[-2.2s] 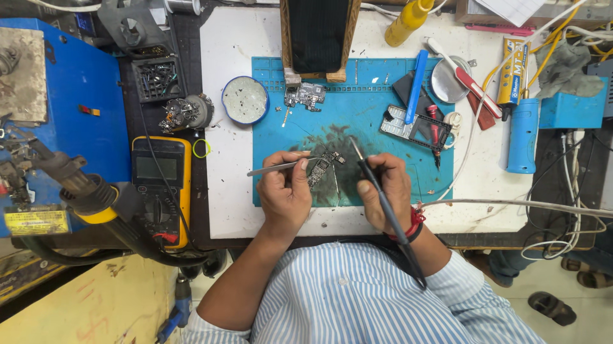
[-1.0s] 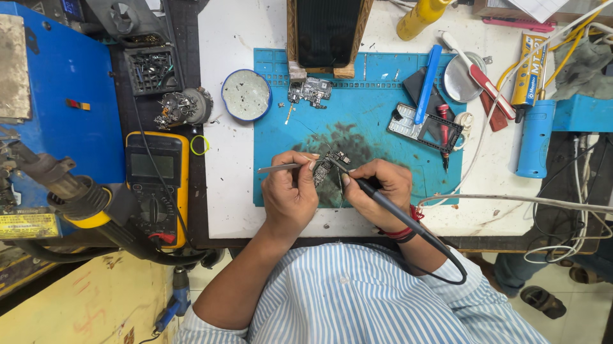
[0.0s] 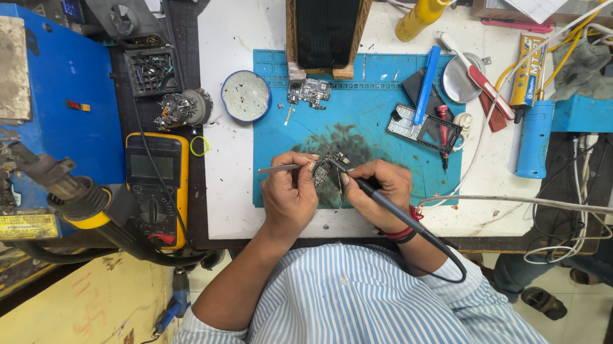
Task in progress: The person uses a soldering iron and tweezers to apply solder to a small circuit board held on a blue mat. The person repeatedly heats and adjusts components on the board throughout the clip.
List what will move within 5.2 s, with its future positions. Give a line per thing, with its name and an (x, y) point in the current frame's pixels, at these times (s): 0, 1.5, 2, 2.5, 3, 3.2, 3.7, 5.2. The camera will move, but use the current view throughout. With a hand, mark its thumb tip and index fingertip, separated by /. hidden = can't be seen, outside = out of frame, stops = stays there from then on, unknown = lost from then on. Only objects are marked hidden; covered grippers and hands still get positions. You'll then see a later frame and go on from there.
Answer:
black soldering iron: (380, 199) (380, 199) (381, 195) (359, 191) (355, 188) (355, 190) (376, 184) (377, 194)
metal tweezers: (286, 167) (286, 167) (281, 166) (292, 181) (263, 175) (270, 166) (275, 160) (279, 163)
small dark circuit board: (326, 166) (326, 166) (325, 166) (329, 159) (332, 153) (331, 154) stops
left hand: (311, 162)/(302, 159) (311, 162)/(302, 159) (306, 162)/(297, 158) (296, 179)/(295, 171) (280, 171)/(271, 165) (289, 163)/(282, 154) (296, 155)/(290, 151) (301, 159)/(294, 155)
right hand: (346, 176)/(353, 174) (347, 174)/(353, 172) (349, 167)/(349, 158) (338, 165)/(335, 149) (333, 165)/(341, 141) (334, 168)/(337, 143) (348, 160)/(357, 146) (342, 175)/(346, 171)

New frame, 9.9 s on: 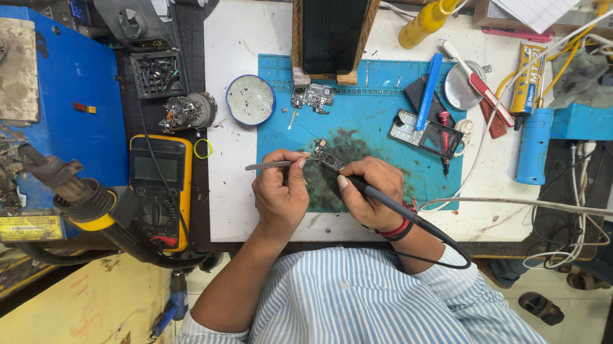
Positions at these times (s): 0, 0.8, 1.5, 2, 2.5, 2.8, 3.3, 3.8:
black soldering iron: (378, 195) (378, 196) (387, 194) (376, 192) (363, 185) (371, 197) stops
right hand: (343, 178)/(345, 172) (342, 178)/(345, 173) (350, 170)/(354, 165) (345, 158)/(349, 150) (341, 168)/(352, 141) (340, 171)/(348, 166) (339, 177)/(348, 173) (340, 178)/(347, 175)

